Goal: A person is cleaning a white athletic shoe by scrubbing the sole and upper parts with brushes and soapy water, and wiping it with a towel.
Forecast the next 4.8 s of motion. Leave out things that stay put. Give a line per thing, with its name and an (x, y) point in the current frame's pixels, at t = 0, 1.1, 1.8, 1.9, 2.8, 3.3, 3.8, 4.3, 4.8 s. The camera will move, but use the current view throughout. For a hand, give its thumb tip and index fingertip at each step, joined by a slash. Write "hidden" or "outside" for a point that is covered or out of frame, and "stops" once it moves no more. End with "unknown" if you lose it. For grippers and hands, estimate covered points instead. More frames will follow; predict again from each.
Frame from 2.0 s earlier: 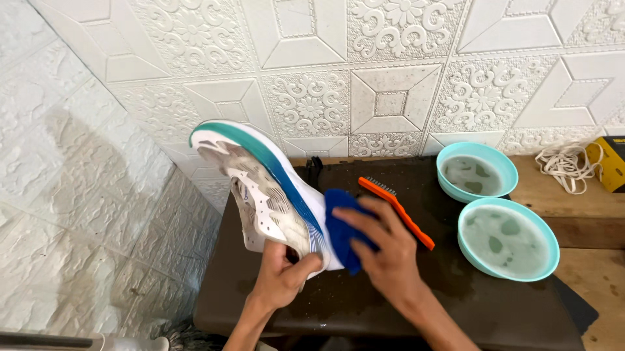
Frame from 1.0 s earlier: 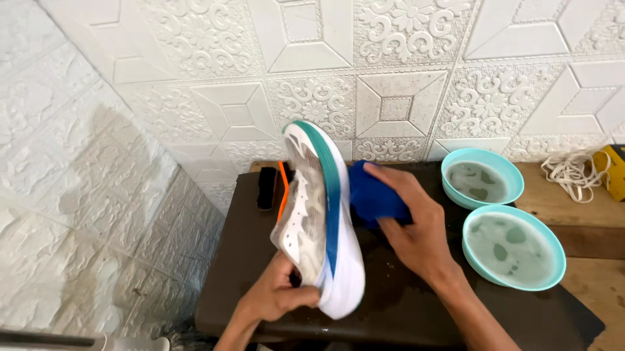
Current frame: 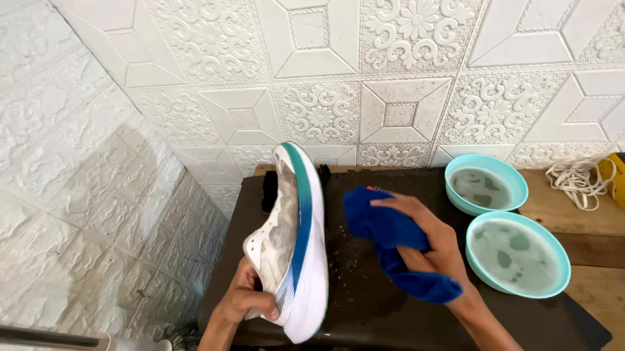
white sneaker with teal and blue stripe: (291, 242) (274, 207) (260, 201) (266, 202) (264, 197) (272, 188) (276, 192) (281, 197) (295, 203)
dark blue towel: (395, 242) (367, 295) (476, 289) (564, 269) (607, 275) stops
large orange scrub brush: (404, 216) (404, 216) (404, 216) (404, 216) (397, 210) (403, 203) (497, 182) (516, 211) (538, 262)
left hand: (279, 314)/(287, 281) (289, 265)/(285, 238) (274, 237)/(253, 237) (276, 236)/(260, 212) (290, 214)/(247, 176) (304, 212)/(258, 175) (309, 215)/(264, 180) (312, 217)/(286, 197) (318, 219)/(295, 204)
right hand: (394, 236)/(374, 206) (386, 309)/(348, 284) (502, 319)/(476, 266) (540, 309)/(513, 255) (397, 213)/(411, 198) (407, 214)/(416, 213) (506, 185)/(523, 187) (536, 218)/(551, 225) (559, 276)/(571, 272)

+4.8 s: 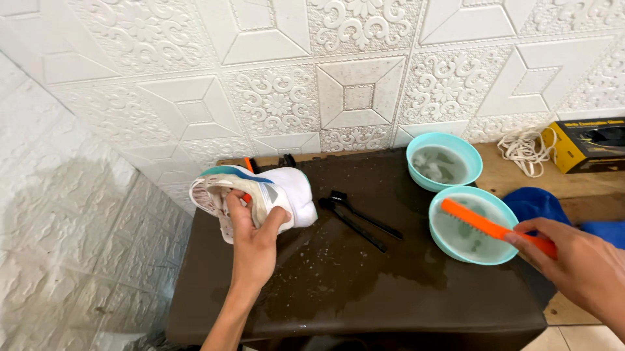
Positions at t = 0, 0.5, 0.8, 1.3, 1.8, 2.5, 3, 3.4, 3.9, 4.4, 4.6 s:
white sneaker with teal and blue stripe: (256, 197) (272, 204) (254, 206) (248, 205) (262, 211) (263, 213) (265, 216) (251, 218) (229, 209) (187, 212) (195, 208)
large orange scrub brush: (494, 229) (381, 238) (362, 233) (330, 247) (366, 233) (355, 230) (343, 252) (361, 194) (326, 232) (322, 236) (346, 230)
left hand: (281, 212)/(257, 198) (301, 224)/(285, 204) (282, 222)/(269, 212) (274, 224)/(262, 207) (285, 222)/(276, 206) (305, 238)/(295, 227) (303, 239)/(294, 229) (273, 236)/(257, 226) (275, 237)/(258, 223) (257, 234)/(227, 224) (258, 233)/(236, 218)
right hand: (512, 240)/(522, 235) (383, 242)/(390, 247) (366, 232)/(376, 234) (334, 250)/(342, 242) (340, 202)/(380, 220) (338, 196)/(359, 223) (322, 221)/(351, 241) (362, 184)/(395, 205) (330, 231)/(347, 243) (329, 238)/(342, 253) (351, 216)/(365, 226)

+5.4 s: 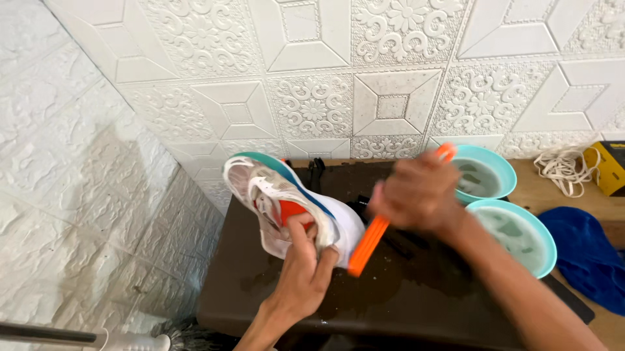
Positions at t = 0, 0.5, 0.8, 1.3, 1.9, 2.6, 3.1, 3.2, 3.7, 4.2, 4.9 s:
white sneaker with teal and blue stripe: (291, 207) (293, 197) (294, 198) (292, 200) (292, 203) (285, 205) (286, 201) (289, 201) (287, 191) (256, 191) (275, 192)
dark blue towel: (584, 253) (584, 253) (584, 253) (584, 253) (584, 253) (584, 253) (585, 252) (577, 251) (376, 216) (358, 205) (570, 238)
large orange scrub brush: (389, 213) (373, 240) (378, 236) (367, 248) (368, 248) (400, 196) (418, 208) stops
left hand: (331, 244)/(321, 230) (336, 246)/(330, 226) (337, 243)/(329, 224) (337, 252)/(329, 229) (332, 253)/(323, 237) (308, 247)/(290, 227) (308, 242)/(285, 220) (313, 241)/(292, 219) (334, 241)/(316, 225) (305, 240)/(284, 224) (305, 252)/(282, 231)
right hand: (378, 177)/(396, 201) (352, 225)/(369, 232) (365, 216)/(394, 235) (352, 232)/(368, 244) (364, 218)/(388, 240) (409, 206)/(405, 197) (557, 250)/(579, 216) (566, 250)/(579, 242) (370, 235)/(363, 201) (349, 223)/(348, 187) (590, 235)/(598, 217)

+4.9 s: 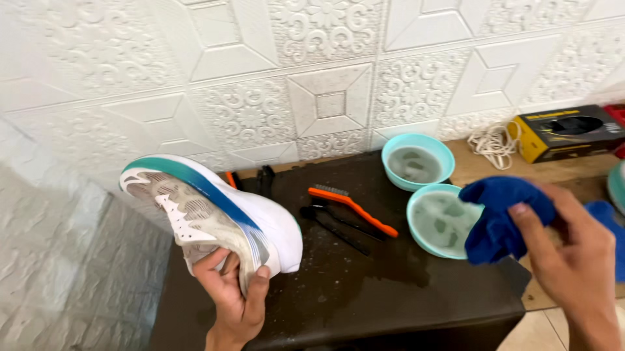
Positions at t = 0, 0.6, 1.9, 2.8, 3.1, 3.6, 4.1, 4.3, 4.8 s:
white sneaker with teal and blue stripe: (215, 214) (233, 218) (219, 233) (263, 217) (268, 223) (269, 219) (262, 228) (237, 234) (229, 244)
dark blue towel: (502, 216) (541, 186) (518, 188) (513, 214) stops
large orange scrub brush: (355, 207) (355, 207) (355, 207) (355, 207) (355, 207) (355, 207) (355, 207) (355, 207) (346, 186)
left hand: (259, 273)/(230, 256) (271, 261)/(244, 243) (194, 235)/(182, 218) (251, 213)/(261, 177) (248, 189)/(262, 157) (270, 197)/(279, 183) (262, 199)/(259, 177) (241, 200)/(237, 179) (232, 205)/(223, 176)
right hand: (519, 207)/(524, 188) (553, 170)/(513, 163) (503, 191)/(498, 174) (279, 240)/(279, 176) (288, 229)/(282, 194) (288, 235)/(283, 196) (292, 229)/(288, 178) (340, 183)/(345, 177) (360, 191)/(364, 186)

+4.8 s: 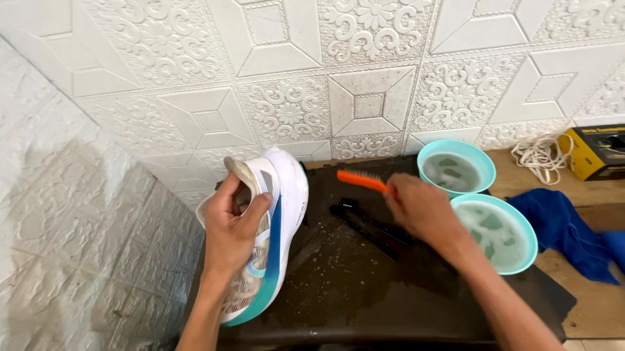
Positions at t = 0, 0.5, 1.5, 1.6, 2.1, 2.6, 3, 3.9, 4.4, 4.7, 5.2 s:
white sneaker with teal and blue stripe: (262, 234) (269, 249) (279, 258) (272, 260) (279, 276) (261, 272) (262, 276) (258, 275) (272, 273) (275, 276) (282, 267)
large orange scrub brush: (382, 187) (472, 173) (514, 219) (507, 206) (392, 209) (363, 234) (378, 189) (362, 241) (374, 215) (368, 225) (443, 139)
left hand: (267, 197)/(260, 169) (276, 210)/(277, 193) (293, 232)/(294, 217) (300, 240)/(299, 227) (329, 267)/(324, 257) (321, 267)/(313, 257) (321, 274)/(307, 263) (317, 279)/(302, 272) (314, 259)/(316, 242) (320, 260)/(330, 236) (288, 242)/(285, 218)
right hand: (390, 194)/(394, 190) (482, 171)/(493, 172) (530, 228)/(541, 218) (525, 216)/(527, 209) (369, 172)/(398, 196) (344, 195)/(369, 212) (356, 167)/(380, 191) (341, 197)/(371, 217) (358, 188)/(381, 215) (355, 193)/(378, 216) (425, 151)/(447, 137)

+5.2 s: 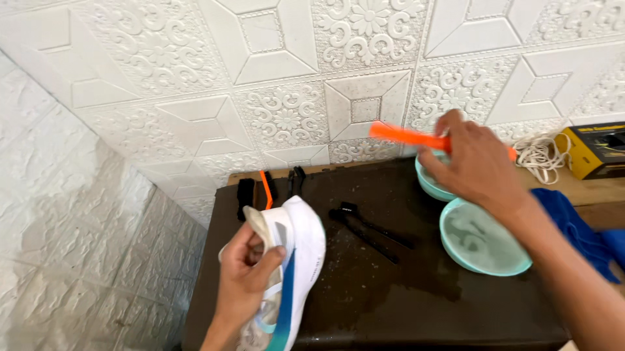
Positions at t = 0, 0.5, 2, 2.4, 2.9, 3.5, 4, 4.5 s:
white sneaker with teal and blue stripe: (281, 273) (282, 270) (293, 281) (274, 288) (285, 287) (287, 285) (285, 276) (280, 265)
large orange scrub brush: (437, 142) (472, 179) (428, 195) (348, 240) (363, 205) (352, 237) (462, 135) (477, 174)
left hand: (286, 248)/(284, 224) (279, 243)/(280, 221) (318, 242)/(318, 247) (316, 250)/(315, 254) (317, 246)/(316, 247) (322, 251)/(320, 252) (295, 237)/(299, 225) (277, 221)/(280, 209)
right hand: (421, 154)/(443, 140) (479, 181)/(474, 179) (422, 187)/(430, 190) (334, 202)/(359, 219) (342, 196)/(373, 219) (337, 199)/(361, 219) (467, 150)/(470, 133) (486, 184)/(483, 179)

